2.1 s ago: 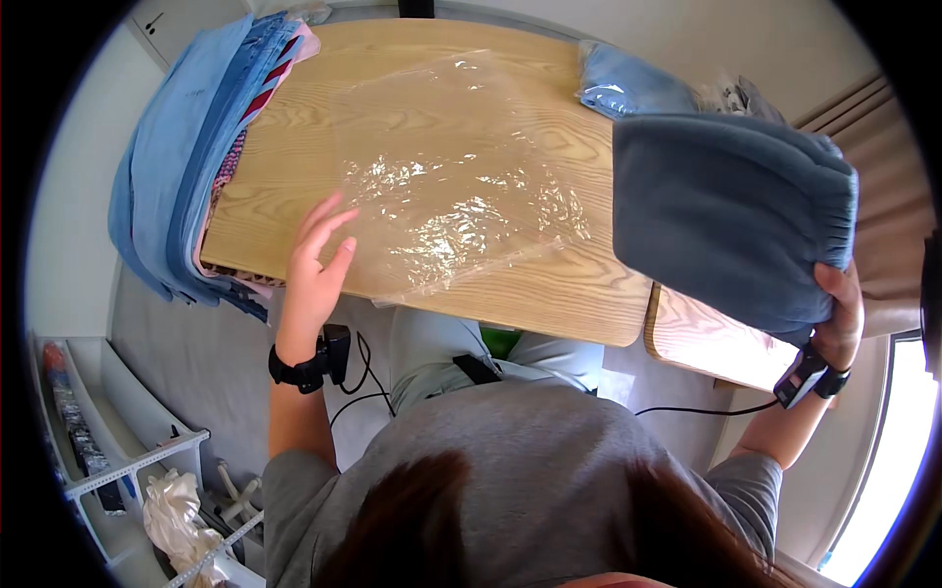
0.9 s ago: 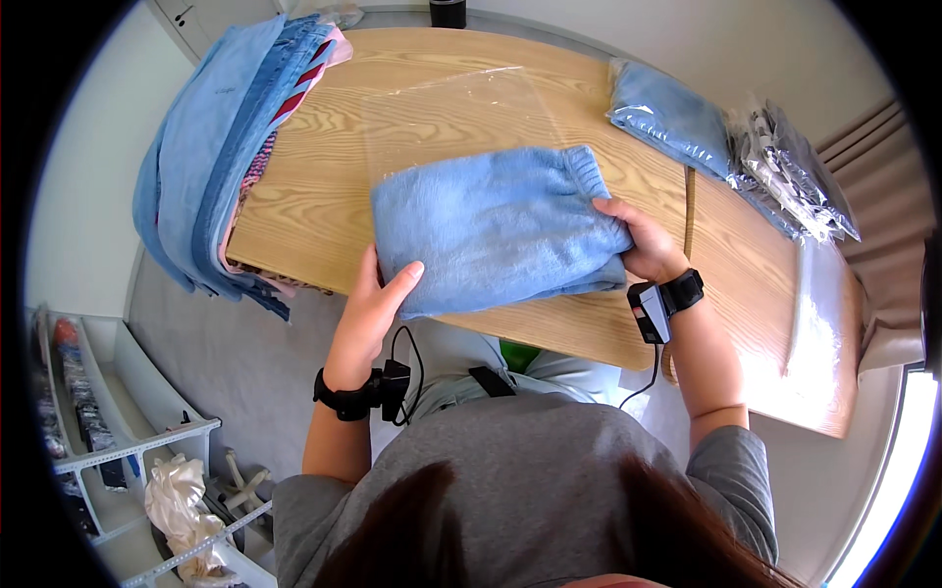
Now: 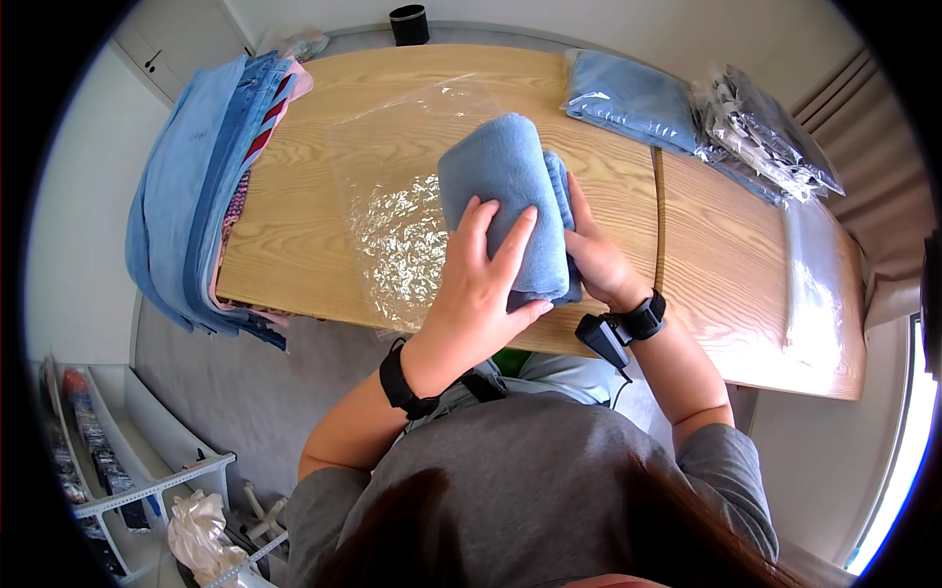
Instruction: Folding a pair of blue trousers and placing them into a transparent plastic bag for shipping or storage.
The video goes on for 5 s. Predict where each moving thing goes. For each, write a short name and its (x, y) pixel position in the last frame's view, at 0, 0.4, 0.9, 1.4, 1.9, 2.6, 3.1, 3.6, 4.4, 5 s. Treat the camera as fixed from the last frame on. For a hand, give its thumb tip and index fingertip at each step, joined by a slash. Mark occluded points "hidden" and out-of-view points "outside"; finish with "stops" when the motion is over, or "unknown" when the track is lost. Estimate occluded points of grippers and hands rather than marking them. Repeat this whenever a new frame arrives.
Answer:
light blue fleece trousers: (509, 203) (509, 204) (528, 219) (669, 213) (610, 278) (515, 284) (532, 237) (536, 190) (472, 176) (442, 195)
transparent plastic bag: (427, 198) (427, 198) (427, 198) (427, 198) (422, 220) (415, 210) (413, 188) (521, 114) (444, 165) (427, 208)
left hand: (532, 296)/(526, 207) (520, 285)/(508, 201) (559, 315)/(553, 221) (425, 337)/(439, 302) (415, 286)/(418, 241) (413, 284)/(429, 204) (466, 284)/(499, 208) (488, 247)/(546, 191) (419, 317)/(418, 294) (412, 314)/(375, 279)
right hand: (544, 227)/(565, 177) (549, 224)/(529, 202) (563, 240)/(542, 218) (703, 271)/(696, 231) (642, 359)/(651, 277) (562, 330)/(546, 266) (554, 291)/(548, 224) (583, 215)/(566, 177) (474, 208)/(507, 167) (493, 177)/(491, 142)

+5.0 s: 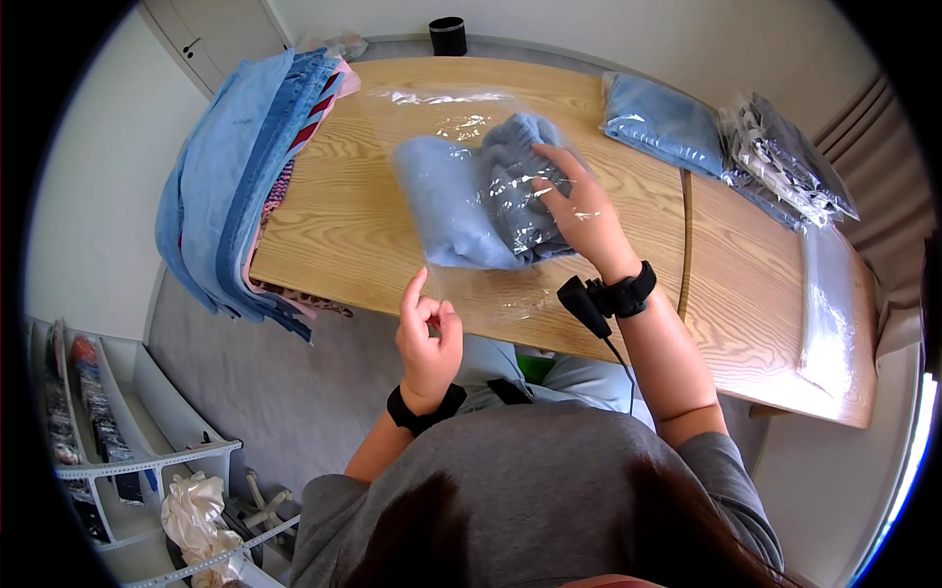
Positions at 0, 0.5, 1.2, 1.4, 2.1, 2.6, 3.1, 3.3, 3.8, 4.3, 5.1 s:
light blue fleece trousers: (489, 197) (472, 193) (467, 203) (479, 208) (435, 156) (427, 157) (439, 159) (451, 154) (443, 160) (433, 158) (428, 161)
transparent plastic bag: (483, 203) (470, 207) (466, 210) (474, 216) (451, 201) (445, 203) (463, 201) (472, 196) (460, 202) (447, 209) (443, 216)
left hand: (451, 308)/(420, 270) (541, 343)/(537, 301) (538, 350)/(534, 306) (537, 355)/(533, 315) (535, 350)/(538, 304) (536, 344)/(533, 311) (544, 353)/(538, 307) (544, 353)/(541, 308) (545, 354)/(536, 305) (538, 363)/(543, 301) (531, 353)/(536, 305)
right hand: (538, 184)/(538, 152) (521, 185)/(529, 139) (485, 273)/(475, 214) (485, 276)/(447, 219) (453, 200)/(397, 170) (397, 223)/(371, 174) (455, 153)/(455, 116) (459, 155)/(472, 112) (446, 171)/(468, 137) (452, 213)/(430, 167) (402, 228)/(378, 193)

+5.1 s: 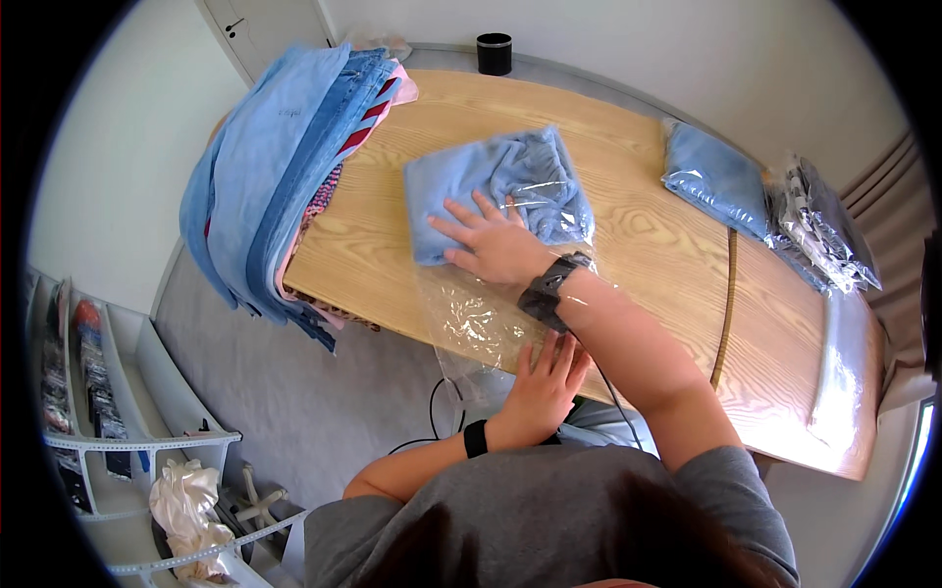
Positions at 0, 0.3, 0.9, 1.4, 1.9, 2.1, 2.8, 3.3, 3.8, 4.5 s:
light blue fleece trousers: (497, 194) (501, 196) (498, 193) (497, 191) (511, 190) (507, 198) (518, 205) (615, 273) (632, 253) (627, 285)
transparent plastic bag: (503, 253) (506, 251) (509, 245) (510, 245) (517, 243) (513, 250) (525, 265) (602, 327) (648, 258) (658, 245)
left hand: (570, 397)/(584, 352) (568, 400)/(584, 355) (567, 400)/(584, 353) (566, 391)/(586, 352) (568, 397)/(585, 351) (552, 425)/(570, 385) (439, 246)/(437, 266) (492, 320)/(498, 287) (544, 213)/(558, 203) (553, 117)/(558, 144)
right hand: (458, 259)/(436, 218) (498, 220)/(533, 170) (519, 176)/(533, 152) (494, 170)/(542, 141) (487, 195)/(503, 167) (496, 293)/(498, 256) (603, 254)/(602, 265) (690, 377)/(703, 337) (763, 278)/(748, 264) (786, 219)/(765, 230)

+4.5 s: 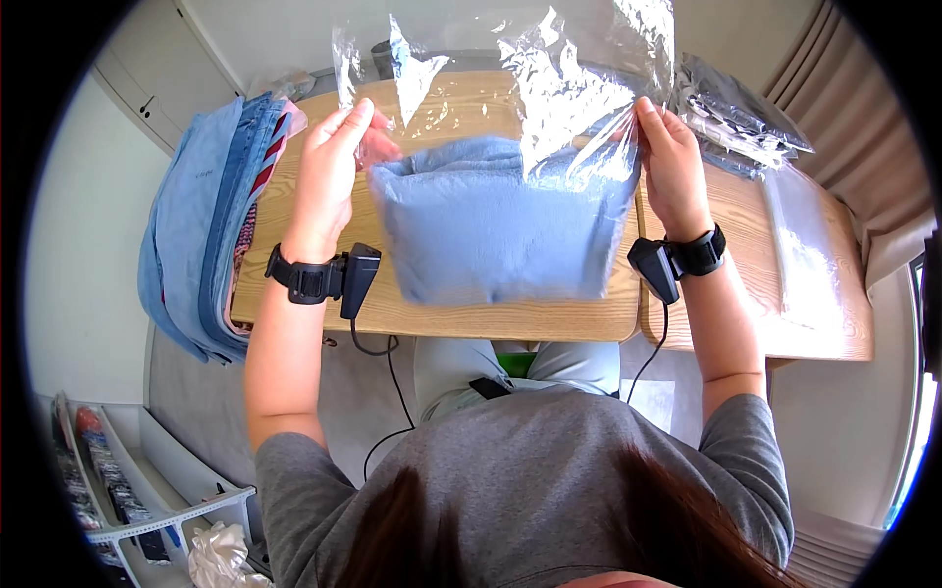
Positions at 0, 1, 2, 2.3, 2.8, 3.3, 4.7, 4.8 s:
light blue fleece trousers: (503, 223) (523, 246) (515, 240) (507, 239) stops
transparent plastic bag: (503, 173) (525, 250) (517, 239) (510, 238) stops
left hand: (365, 105)/(383, 123) (421, 287)/(439, 303) (414, 267)/(426, 286) (396, 263)/(404, 280) (495, 284)/(514, 221) (501, 297)/(513, 235) (493, 288)/(508, 241) (494, 289)/(509, 242)
right hand: (641, 101)/(623, 121) (638, 287)/(614, 297) (531, 258)/(529, 221) (538, 251)/(539, 214) (533, 254)/(521, 216) (535, 265)/(522, 231) (520, 266)/(521, 225) (521, 268)/(521, 226)

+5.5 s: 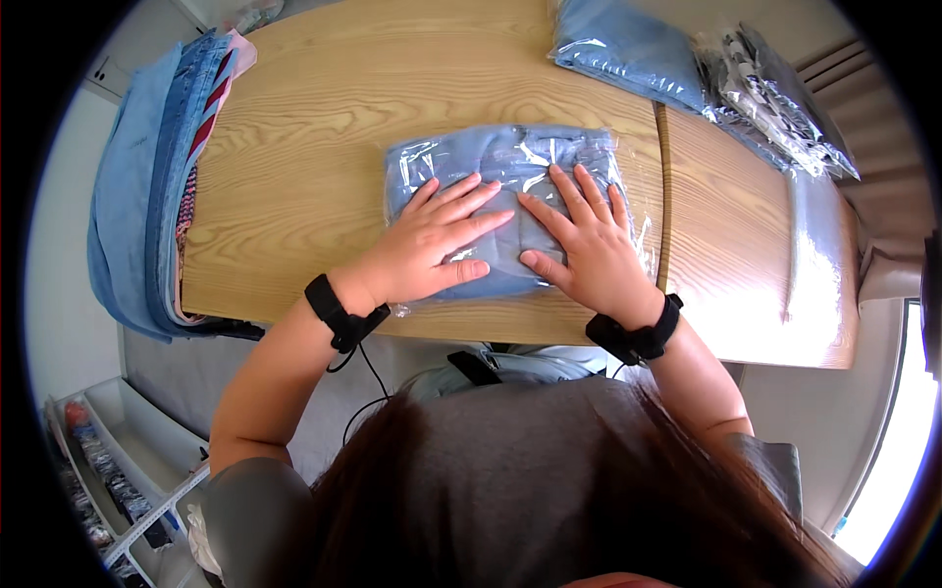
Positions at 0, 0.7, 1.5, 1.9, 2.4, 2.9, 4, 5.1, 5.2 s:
light blue fleece trousers: (503, 210) (517, 206) (486, 186) (495, 236) (496, 248) (492, 243) (501, 248) (499, 244) (496, 252)
transparent plastic bag: (508, 210) (517, 206) (486, 183) (495, 236) (496, 248) (492, 243) (501, 248) (499, 244) (496, 252)
left hand: (487, 275)/(506, 215) (415, 281)/(430, 219) (386, 236)/(370, 199) (400, 249)/(376, 256) (504, 312)/(533, 255) (514, 324)/(542, 275) (553, 287)/(576, 243) (551, 271)/(570, 249) (533, 259)/(561, 230)
right hand: (524, 256)/(528, 199) (630, 239)/(625, 203) (586, 229)/(609, 162) (596, 234)/(623, 196) (516, 306)/(475, 234) (514, 325)/(467, 267) (561, 266)/(545, 190) (538, 281)/(509, 190) (530, 277)/(490, 178)

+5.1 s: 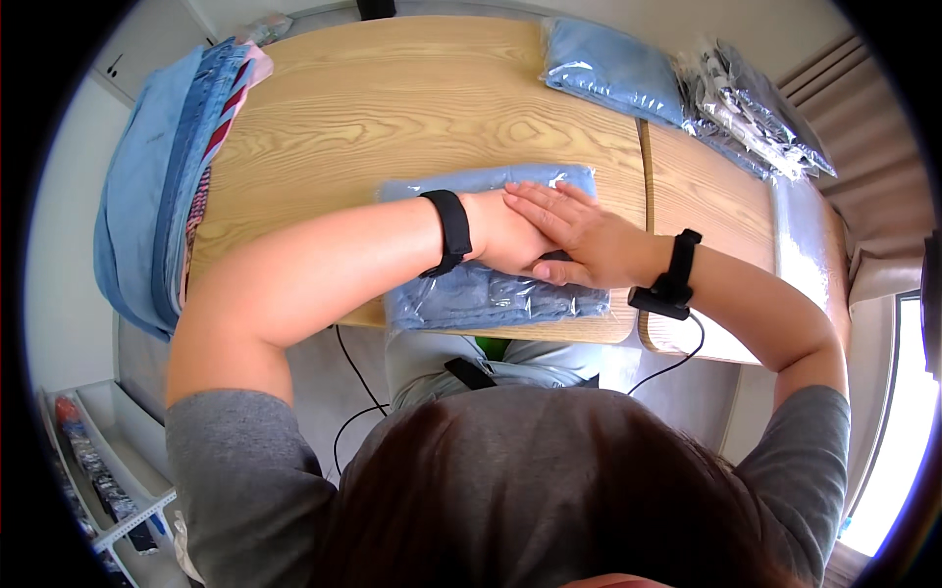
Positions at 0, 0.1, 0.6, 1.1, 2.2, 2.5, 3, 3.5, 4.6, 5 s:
light blue fleece trousers: (495, 245) (492, 249) (491, 250) (486, 248) (495, 241) (520, 206) (525, 196) (559, 104) (617, 48) (617, 48)
transparent plastic bag: (495, 245) (492, 249) (491, 250) (486, 248) (495, 241) (520, 206) (525, 196) (559, 104) (617, 48) (617, 48)
left hand: (543, 271)/(560, 252) (526, 258)/(552, 234) (467, 270)/(479, 224) (472, 275)/(488, 232) (411, 253)/(392, 249) (425, 215)/(423, 214) (432, 215)/(438, 215) (385, 267)/(405, 261) (402, 273)/(415, 268) (217, 231)/(210, 222)
right hand: (531, 276)/(504, 194) (523, 269)/(487, 180) (444, 278)/(395, 222) (456, 285)/(405, 229) (581, 257)/(580, 249) (639, 199)/(601, 212) (585, 231)/(548, 218) (635, 124)/(603, 104) (600, 96)/(608, 108) (489, 180)/(522, 187)

